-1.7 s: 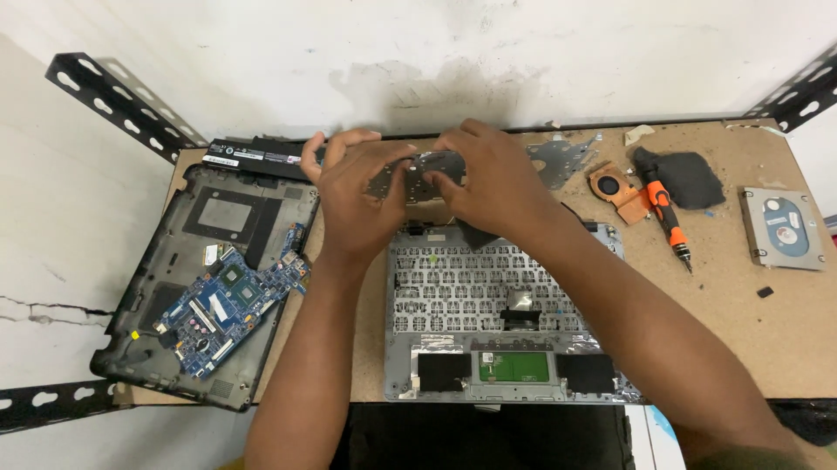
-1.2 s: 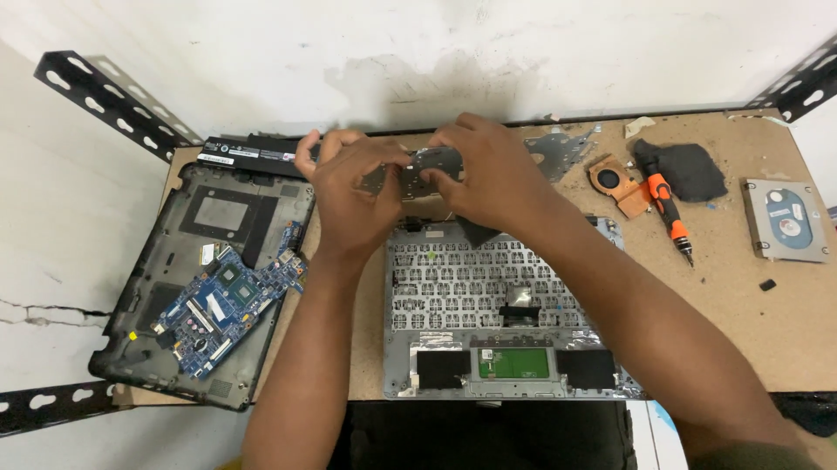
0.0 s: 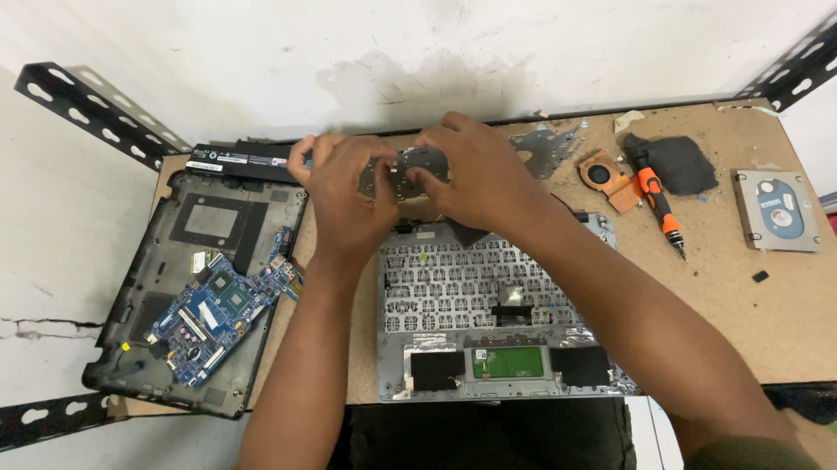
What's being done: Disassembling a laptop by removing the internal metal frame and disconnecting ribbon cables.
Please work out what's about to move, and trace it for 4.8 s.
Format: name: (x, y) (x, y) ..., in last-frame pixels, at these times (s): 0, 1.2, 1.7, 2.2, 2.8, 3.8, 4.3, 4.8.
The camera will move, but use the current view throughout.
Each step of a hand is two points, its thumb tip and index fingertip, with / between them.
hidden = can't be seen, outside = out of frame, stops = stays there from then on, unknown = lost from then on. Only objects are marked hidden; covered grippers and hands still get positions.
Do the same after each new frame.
left hand: (383, 152)/(398, 161) (387, 149)/(404, 151) (379, 157)/(404, 158) (383, 153)/(404, 159) (386, 155)/(404, 155) (402, 159)/(393, 151) stops
right hand: (418, 168)/(418, 148) (417, 165)/(418, 145) (410, 170)/(418, 150) (410, 168)/(420, 147) (405, 167)/(418, 148) (410, 162)/(417, 141) (419, 158)/(415, 140) (432, 151)/(412, 139)

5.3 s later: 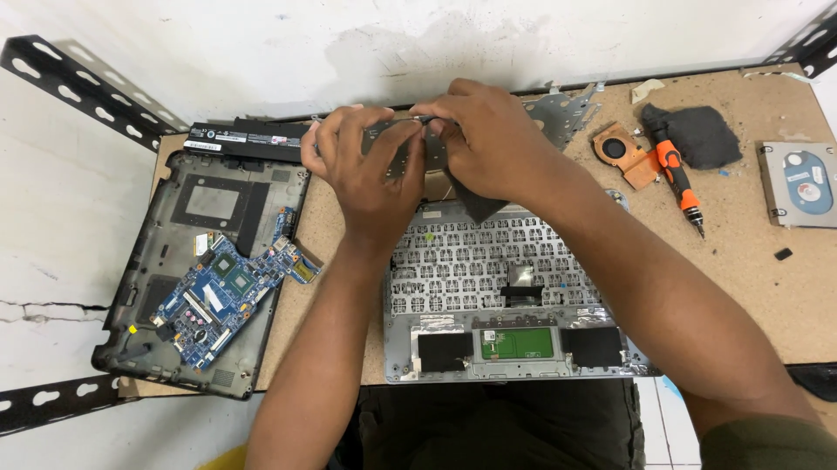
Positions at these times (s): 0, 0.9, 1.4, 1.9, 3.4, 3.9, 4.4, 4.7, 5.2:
perforated gray metal keyboard backplate: (445, 142) (443, 146) (443, 146) (441, 145) (438, 142) (449, 131) stops
right hand: (439, 127)/(416, 111) (441, 130)/(415, 111) (433, 120)/(428, 120) (433, 122)/(433, 127) (434, 122)/(428, 118) (430, 128)/(426, 113) (432, 122)/(427, 105) (428, 123)/(418, 98) (423, 131)/(411, 112)

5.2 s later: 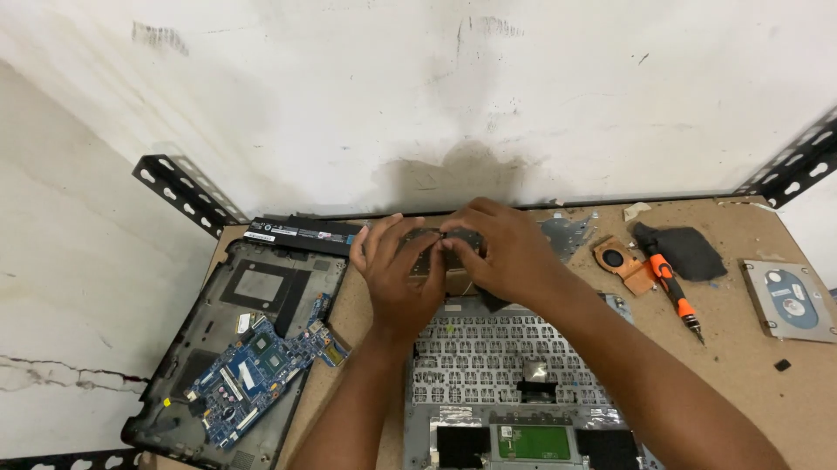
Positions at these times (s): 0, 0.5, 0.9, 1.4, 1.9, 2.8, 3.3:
right hand: (451, 244)/(442, 229) (454, 239)/(442, 229) (456, 238)/(453, 233) stops

